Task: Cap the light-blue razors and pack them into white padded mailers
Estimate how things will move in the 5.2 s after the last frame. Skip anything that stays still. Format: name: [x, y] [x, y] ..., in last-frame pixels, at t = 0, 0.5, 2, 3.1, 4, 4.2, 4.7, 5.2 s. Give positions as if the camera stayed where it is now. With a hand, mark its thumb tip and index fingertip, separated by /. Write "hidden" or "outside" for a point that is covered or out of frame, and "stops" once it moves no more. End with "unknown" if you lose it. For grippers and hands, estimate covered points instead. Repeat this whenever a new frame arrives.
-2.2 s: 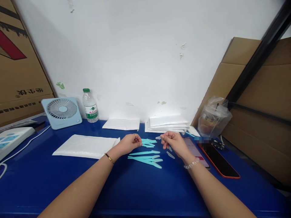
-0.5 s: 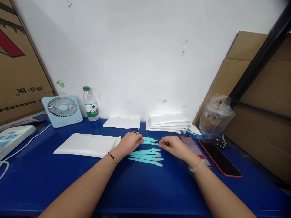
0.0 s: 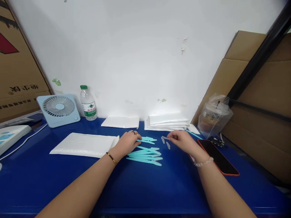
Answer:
clear razor cap: hidden hidden hidden hidden [161, 141] [162, 139] [159, 139] [156, 141]
left hand: [142, 144]/[143, 143] [139, 143]/[138, 144] [138, 140]/[140, 138] [138, 138]/[139, 141] [141, 137]/[141, 140] [142, 137]/[142, 140] [141, 137]/[142, 139] [143, 139]/[144, 141]
right hand: [167, 141]/[165, 142] [168, 147]/[168, 147] [166, 139]/[163, 139] [157, 140]/[155, 141] [163, 141]/[164, 141] [165, 141]/[164, 140] [161, 138]/[159, 139] [156, 142]/[155, 142]

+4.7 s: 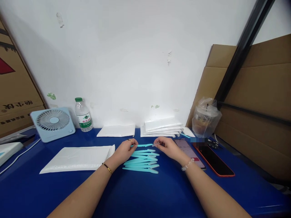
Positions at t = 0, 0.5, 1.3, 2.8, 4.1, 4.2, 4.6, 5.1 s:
white padded mailer: [78, 159] [78, 159] [78, 159] [103, 160] [99, 156] [99, 156] [99, 155] [97, 143]
bunch of light-blue razors: [142, 162] [142, 162] [144, 162] [141, 155] [144, 144] [144, 143] [136, 138] [108, 126]
left hand: [137, 145]/[138, 147] [139, 146]/[140, 148] [141, 167]/[141, 163] [129, 167]/[138, 144] [127, 157]/[130, 126] [127, 156]/[129, 125] [127, 155]/[128, 123] [111, 138]/[98, 110]
right hand: [156, 145]/[155, 145] [152, 148]/[151, 149] [151, 166]/[147, 161] [148, 152]/[145, 151] unknown

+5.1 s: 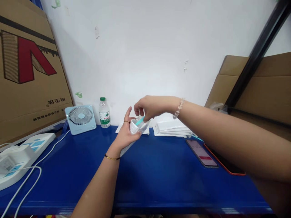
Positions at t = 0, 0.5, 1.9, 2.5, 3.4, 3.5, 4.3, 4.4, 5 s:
white padded mailer: [132, 134] [130, 135] [141, 124] stops
white padded mailer: [173, 124] [173, 124] [173, 123] [166, 119] [134, 127] [133, 126] [124, 127] [128, 129] [119, 127]
bunch of light-blue razors: hidden hidden hidden hidden [156, 146] [157, 146] [152, 150] stops
left hand: [142, 132]/[130, 108] [138, 130]/[129, 109] [130, 123]/[119, 116] [142, 127]/[136, 123] [138, 124]/[135, 117] [137, 123]/[135, 117] [116, 120]/[116, 119] [119, 121]/[121, 120] [111, 121]/[112, 119]
right hand: [145, 121]/[139, 116] [130, 122]/[132, 121] [155, 124]/[155, 123] [174, 120]/[171, 120] [155, 135]/[151, 139] [154, 135]/[150, 141] [160, 140]/[160, 144] [158, 141]/[158, 144] [150, 151]/[152, 146]

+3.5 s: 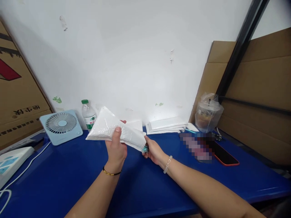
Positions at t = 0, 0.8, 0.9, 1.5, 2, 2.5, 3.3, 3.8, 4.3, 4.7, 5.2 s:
white padded mailer: [117, 130] [107, 132] [113, 134] [103, 133] [106, 144] stops
bunch of light-blue razors: [145, 149] [144, 152] [144, 154] [144, 154] [147, 151] [156, 152] [157, 161] stops
left hand: [119, 127]/[116, 120] [98, 126]/[99, 124] [102, 127]/[105, 124] [94, 127]/[95, 124] [112, 130]/[104, 123] [151, 160]/[151, 149] [145, 146]/[144, 148] [148, 151]/[145, 153] [147, 154]/[146, 154] [145, 147]/[143, 147] [145, 150]/[144, 152]
right hand: [144, 136]/[141, 143] [152, 140]/[153, 144] [149, 141]/[151, 144] [141, 154]/[143, 148] [172, 175]/[172, 164] [172, 152]/[167, 153] [161, 145]/[162, 145] [158, 148]/[159, 147] [155, 150]/[154, 148] [161, 145]/[162, 145] [162, 148]/[163, 148]

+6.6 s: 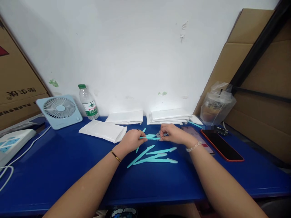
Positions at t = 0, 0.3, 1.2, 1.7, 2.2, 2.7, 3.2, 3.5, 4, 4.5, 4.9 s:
bunch of light-blue razors: [152, 155] [152, 155] [152, 155] [152, 155] [152, 155] [152, 155] [152, 155] [152, 155] [152, 155] [153, 143] [148, 148]
light-blue razor: [162, 160] [162, 160] [162, 160] [162, 160] [162, 160] [162, 160] [158, 163] [149, 147] [152, 133] [159, 123] [150, 135]
left hand: [147, 139]/[145, 142] [149, 144]/[141, 132] [147, 129]/[148, 137] [149, 149]/[148, 135] [151, 144]/[150, 144] [150, 140]/[148, 143] [148, 144]/[147, 140] [147, 133]/[148, 135] [147, 136]/[148, 142] [151, 150]/[154, 138] [147, 132]/[147, 132]
right hand: [161, 140]/[162, 139] [169, 146]/[168, 142] [163, 143]/[161, 142] [166, 141]/[165, 139] [160, 147]/[161, 146] [162, 139]/[163, 139] [175, 167]/[171, 159] [161, 150]/[161, 149] [163, 133]/[162, 131] [165, 125]/[166, 125] [156, 134]/[155, 133]

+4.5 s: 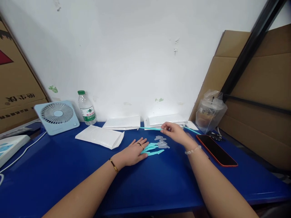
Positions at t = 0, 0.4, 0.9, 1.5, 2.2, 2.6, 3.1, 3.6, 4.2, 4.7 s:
bunch of light-blue razors: [150, 149] [145, 153] stops
light-blue razor: [156, 129] [147, 140] [142, 131] [145, 135] [146, 141] [146, 141] [146, 141] [146, 141] [146, 141] hidden
left hand: [148, 156]/[151, 144] [144, 137]/[145, 138] [136, 131]/[137, 136] [139, 135]/[139, 139] [143, 148]/[141, 151] [139, 139]/[139, 142] [138, 137]/[137, 141] [139, 137]/[138, 141] [139, 139]/[139, 139] [141, 143]/[139, 146]
right hand: [162, 131]/[163, 130] [153, 140]/[153, 139] [160, 127]/[159, 127] [153, 133]/[153, 137] [158, 138]/[158, 136] [157, 132]/[154, 132] [158, 130]/[158, 132] [158, 132]/[157, 130] [157, 136]/[155, 135] [158, 132]/[157, 133]

